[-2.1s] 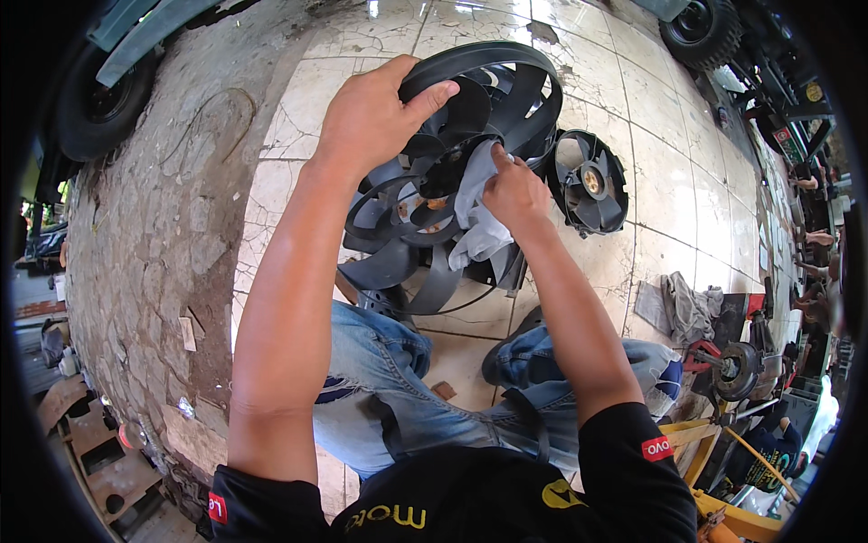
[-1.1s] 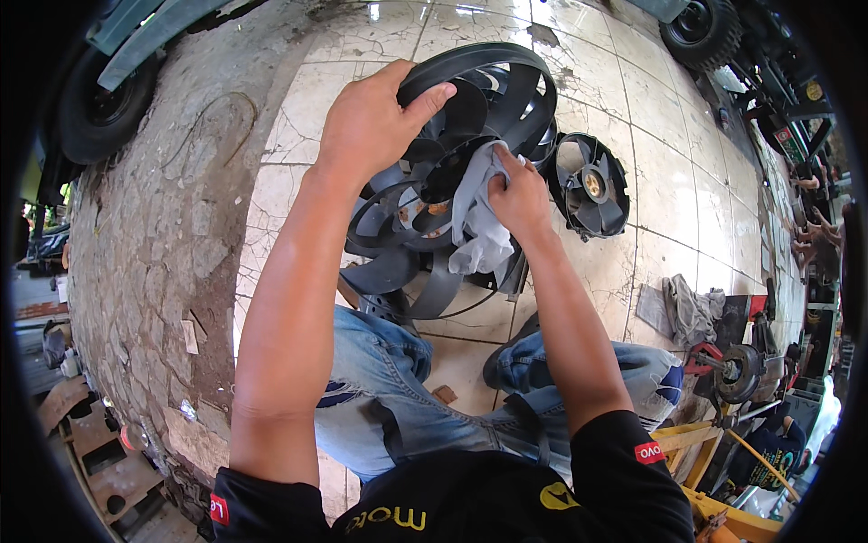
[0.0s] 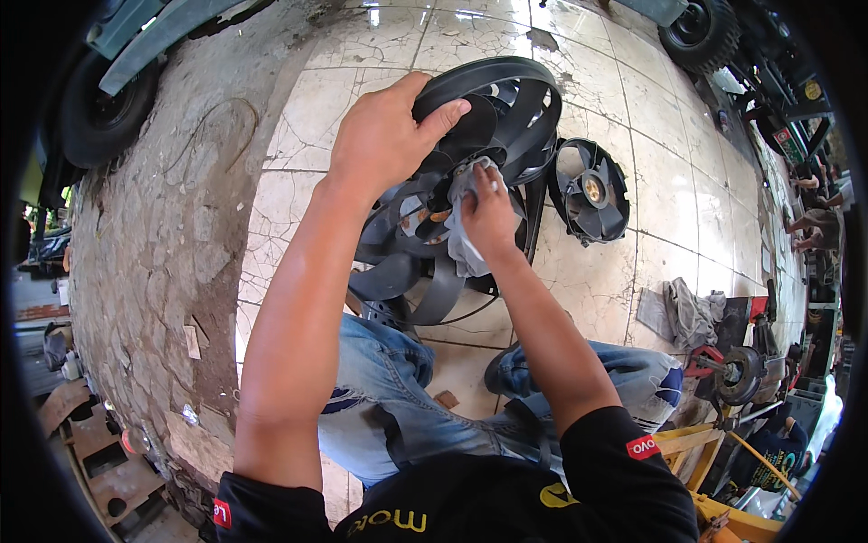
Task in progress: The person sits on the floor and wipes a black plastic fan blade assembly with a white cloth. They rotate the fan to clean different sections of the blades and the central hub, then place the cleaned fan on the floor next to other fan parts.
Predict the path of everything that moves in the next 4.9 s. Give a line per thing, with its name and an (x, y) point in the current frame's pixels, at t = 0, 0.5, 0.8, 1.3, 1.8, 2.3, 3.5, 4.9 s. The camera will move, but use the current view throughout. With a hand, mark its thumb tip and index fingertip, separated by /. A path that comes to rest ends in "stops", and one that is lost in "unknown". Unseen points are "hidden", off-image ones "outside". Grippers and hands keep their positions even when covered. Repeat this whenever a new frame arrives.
white cloth: (467, 220) (468, 223) (481, 233) (476, 225) (464, 223) (496, 257) (453, 213) (470, 220)
left hand: (466, 111)/(425, 98) (474, 116)/(423, 95) (473, 112)/(422, 93) (456, 108)/(410, 95) (460, 111)/(417, 103) (479, 110)/(434, 97) (440, 95)/(397, 95) (442, 97)/(399, 94)
right hand: (472, 193)/(478, 167) (484, 193)/(484, 179) (504, 217)/(506, 211) (491, 209)/(490, 190) (469, 210)/(463, 186) (516, 230)/(514, 220) (468, 203)/(463, 188) (432, 221)/(425, 204)

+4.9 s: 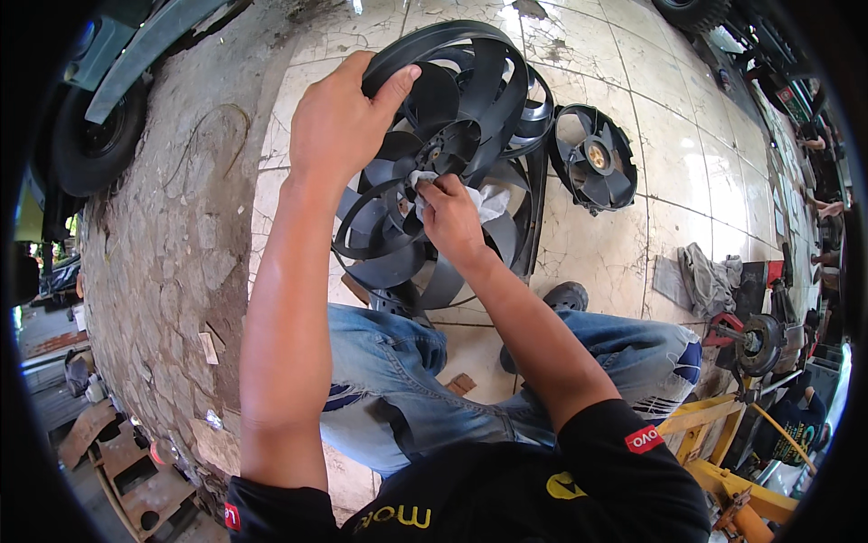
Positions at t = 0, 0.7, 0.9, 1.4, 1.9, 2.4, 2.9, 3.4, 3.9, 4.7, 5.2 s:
black plastic ring fan blade: (442, 152) (436, 156) (422, 160) (418, 149) (424, 151) (423, 156) (323, 149) (266, 173) (274, 232) (271, 245) (267, 242)
black plastic ring fan blade: (526, 111) (526, 111) (526, 111) (526, 111) (526, 111) (526, 111) (526, 111) (526, 111) (526, 111) (526, 111) (445, 80)
white cloth: (468, 198) (458, 221) (451, 180) (409, 123) (436, 148) (437, 164) (470, 222) (485, 230) (499, 229) (505, 226) (499, 216)
left hand: (413, 75)/(373, 78) (398, 74)/(364, 90) (386, 79)/(354, 95) (390, 78)/(356, 93) (405, 81)/(366, 89) (403, 82)/(363, 82) (253, 111)/(236, 118) (268, 232)/(248, 213) (320, 271)/(311, 249) (319, 302)/(314, 285) (307, 197)/(314, 176)
right hand: (429, 203)/(420, 187) (456, 231)/(454, 212) (459, 171)/(465, 151) (422, 147)/(420, 116) (453, 137)/(459, 114) (441, 175)/(440, 155) (508, 225)/(508, 213) (522, 241)/(522, 236) (537, 230)/(538, 233) (523, 175)/(524, 145) (495, 158)/(494, 149)

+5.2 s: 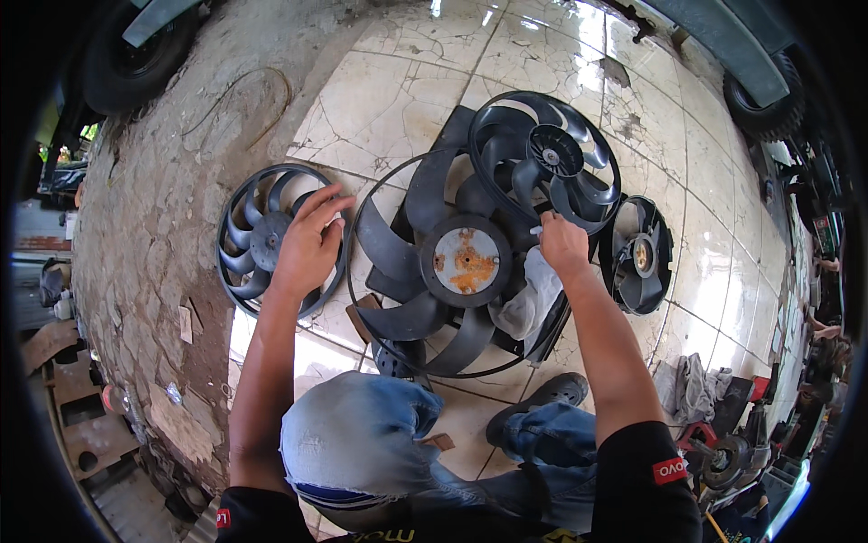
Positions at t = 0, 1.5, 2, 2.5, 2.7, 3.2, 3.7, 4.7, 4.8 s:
black plastic ring fan blade: (551, 155) (556, 282) (562, 320) (558, 312) (553, 288) (550, 300) (555, 300) (535, 261) (533, 259)
white cloth: (530, 292) (753, 318) (634, 362) (628, 356) (642, 347) (608, 338) (615, 255) (607, 273) (601, 264)
left hand: (337, 225)/(352, 202) (542, 285)/(550, 234) (566, 317)/(586, 277) (566, 287)/(593, 251) (515, 245)/(540, 204) (550, 250)/(597, 210) (563, 243)/(602, 180) (536, 212)/(552, 155) (540, 215)/(556, 159)
right hand: (545, 231)/(547, 220) (834, 278)/(828, 251) (623, 321)/(614, 293) (618, 302)/(615, 269) (641, 329)/(633, 299) (616, 315)/(607, 283) (623, 296)/(628, 250) (608, 327)/(622, 290) (604, 321)/(619, 281)

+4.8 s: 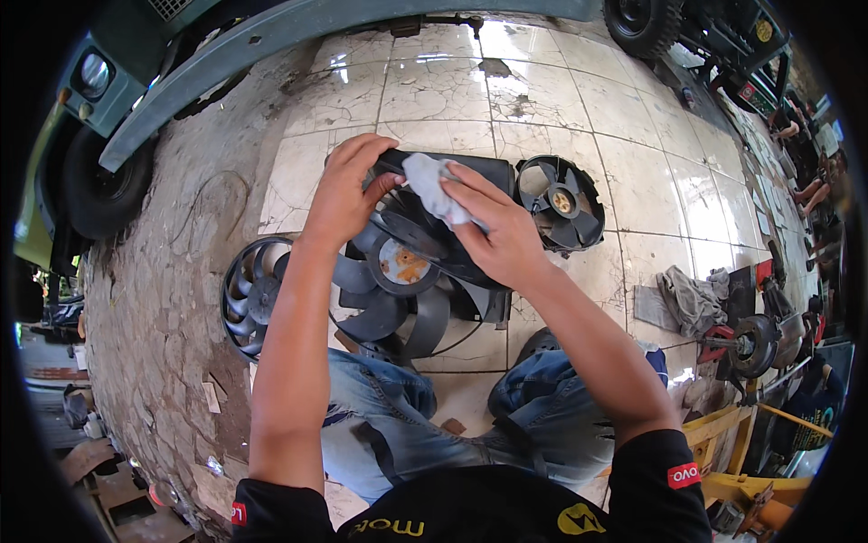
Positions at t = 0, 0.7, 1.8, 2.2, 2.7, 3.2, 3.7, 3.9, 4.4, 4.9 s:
black plastic ring fan blade: (429, 220) (401, 205) (388, 208) (388, 219) (396, 215) (388, 216) (391, 220) (378, 214) (364, 246) (376, 241)
white cloth: (434, 186) (435, 170) (449, 208) (384, 172) (393, 183) (424, 243) (451, 254) (422, 217) (351, 191) (366, 202)
left hand: (394, 180)/(387, 144) (363, 162)/(370, 130) (324, 163)/(335, 137) (343, 165)/(362, 134) (350, 164)/(362, 142) (338, 164)/(343, 151) (334, 163)/(338, 147) (317, 168)/(318, 139) (325, 171)/(326, 149) (353, 160)/(349, 149)
right hand: (466, 224)/(451, 190) (466, 203)/(444, 168) (465, 243)/(453, 208) (416, 207)/(396, 167) (412, 230)/(402, 186) (437, 282)/(427, 238) (455, 284)/(447, 249) (449, 256)/(427, 218) (387, 240)/(369, 193) (382, 251)/(375, 197)

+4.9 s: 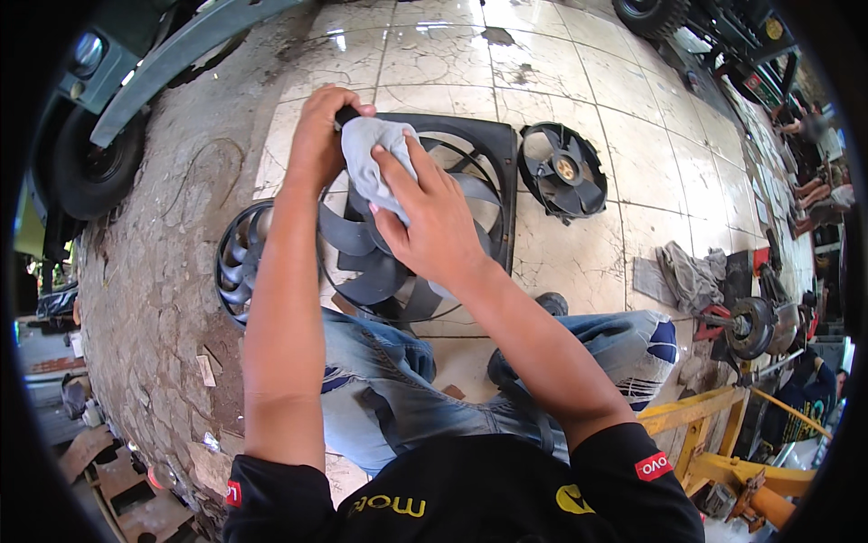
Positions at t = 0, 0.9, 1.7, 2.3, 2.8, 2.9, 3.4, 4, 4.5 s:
black plastic ring fan blade: (380, 204) (400, 203) (385, 214) (383, 196) (396, 190) (404, 194) (391, 209) (400, 208) (382, 188)
white cloth: (373, 160) (377, 145) (347, 151) (431, 161) (463, 197) (436, 200) (485, 137) (372, 147) (423, 191)
left hand: (357, 121)/(354, 109) (355, 122)/(359, 104) (328, 123)/(332, 113) (327, 138)/(349, 97) (336, 132)/(356, 102) (346, 128)/(364, 103) (356, 128)/(360, 112) (349, 122)/(351, 103) (313, 125)/(317, 110)
right hand: (388, 211)/(383, 155) (394, 183)/(379, 142) (368, 198)/(361, 152) (450, 194)/(434, 154) (471, 212)/(465, 195) (452, 210)/(441, 190) (512, 78)/(510, 59) (396, 171)/(376, 155) (442, 211)/(432, 185)

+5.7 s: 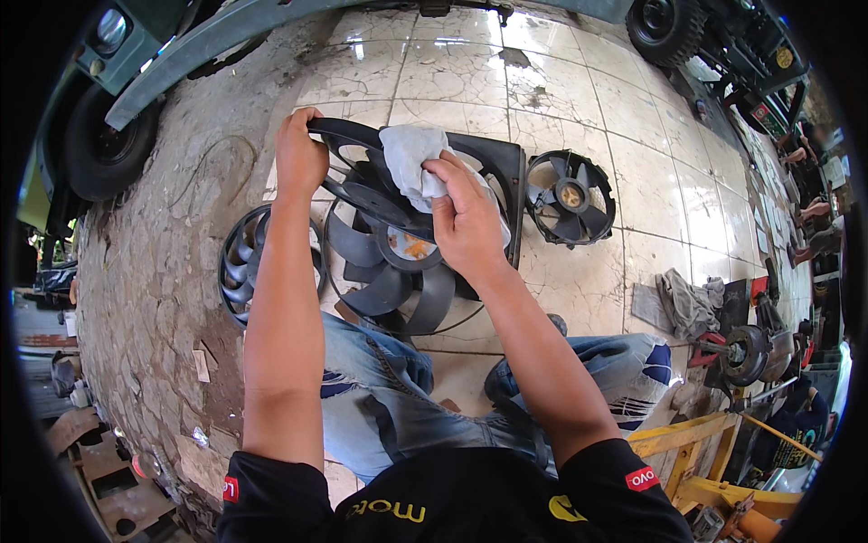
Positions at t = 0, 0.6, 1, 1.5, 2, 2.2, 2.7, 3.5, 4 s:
black plastic ring fan blade: (387, 187) (401, 189) (412, 192) (430, 183) (438, 195) (436, 195) (412, 199) (417, 196) (405, 194)
white cloth: (412, 162) (471, 176) (456, 160) (565, 94) (587, 133) (552, 127) (477, 207) (492, 231) (446, 217)
left hand: (312, 141)/(317, 117) (305, 164)/(313, 136) (359, 162)/(373, 119) (374, 163)/(367, 132) (389, 180)/(375, 142) (392, 177)/(377, 142) (379, 180)/(366, 149) (354, 163)/(345, 138) (367, 150)/(385, 125)
right hand: (443, 199)/(436, 168) (493, 206)/(494, 183) (488, 185)/(483, 162) (610, 99)/(614, 69) (626, 110)/(599, 94) (596, 96)/(561, 85) (494, 192)/(478, 176) (501, 220)/(489, 212) (449, 191)/(449, 199)

